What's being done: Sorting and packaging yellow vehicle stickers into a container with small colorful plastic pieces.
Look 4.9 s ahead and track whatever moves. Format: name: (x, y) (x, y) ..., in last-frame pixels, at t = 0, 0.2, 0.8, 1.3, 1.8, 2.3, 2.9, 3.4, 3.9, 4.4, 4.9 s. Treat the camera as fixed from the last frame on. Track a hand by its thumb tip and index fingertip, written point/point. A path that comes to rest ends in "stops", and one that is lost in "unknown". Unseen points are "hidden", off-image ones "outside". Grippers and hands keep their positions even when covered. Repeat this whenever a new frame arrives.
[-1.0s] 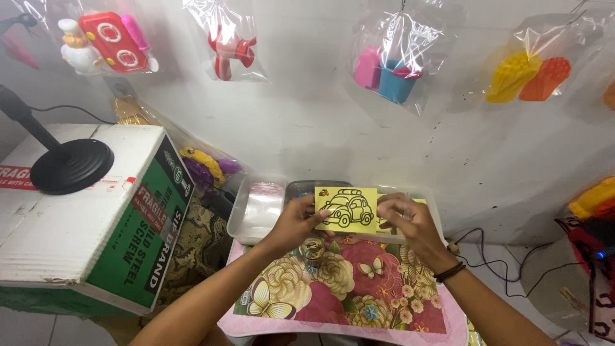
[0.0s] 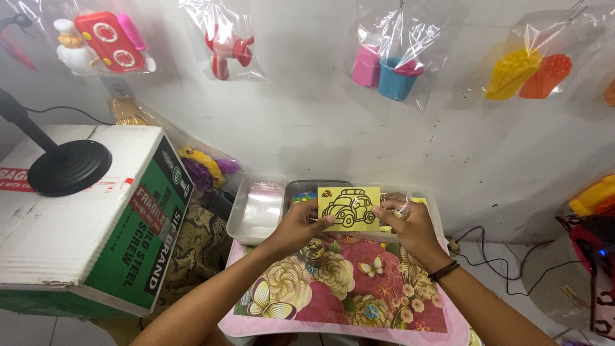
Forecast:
yellow car sticker card: (348, 210) (345, 209) (309, 187) (296, 190) (294, 195) (301, 197) (325, 210) (346, 216) (353, 224) (352, 237) (344, 234)
small clear plastic bag: (394, 206) (391, 202) (370, 188) (336, 181) (335, 183) (344, 187) (377, 200) (392, 207) (395, 217) (401, 233) (392, 225)
strip of small colorful plastic pieces: hidden hidden hidden hidden hidden (356, 194) (378, 207) (383, 211) (374, 217) (354, 225) (339, 221)
left hand: (332, 217)/(335, 213) (332, 211)/(334, 217) (297, 195)/(300, 201) (280, 194)/(284, 198) (278, 199)/(282, 201) (285, 200)/(288, 204) (305, 212)/(308, 214) (330, 221)/(335, 216) (334, 228)/(340, 223) (337, 238)/(341, 239) (334, 233)/(335, 237)
right hand: (376, 211)/(374, 215) (369, 211)/(370, 215) (381, 174)/(365, 191) (337, 229)/(333, 222) (335, 224)/(341, 219) (354, 199)/(356, 176) (391, 203)/(390, 200) (393, 210)/(394, 207) (385, 217)/(397, 213) (364, 225)/(372, 226) (360, 222)/(358, 219)

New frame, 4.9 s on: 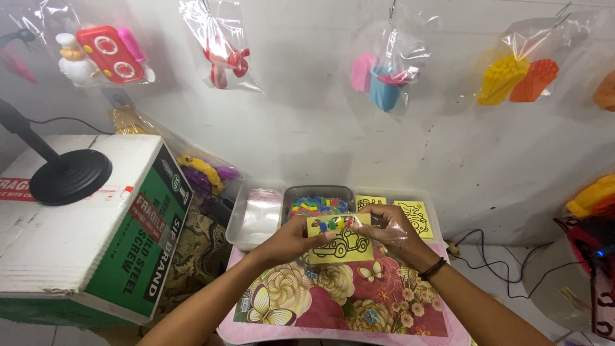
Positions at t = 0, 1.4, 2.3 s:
yellow car sticker card: (339, 238) (317, 205) (307, 206)
small clear plastic bag: (386, 229) (362, 207) (347, 190)
strip of small colorful plastic pieces: (334, 225) (307, 193) (297, 194)
left hand: (329, 237)/(330, 241) (310, 204)/(307, 217) (299, 204)/(299, 216)
right hand: (354, 226)/(353, 223) (368, 195)/(356, 205) (314, 250)/(319, 255)

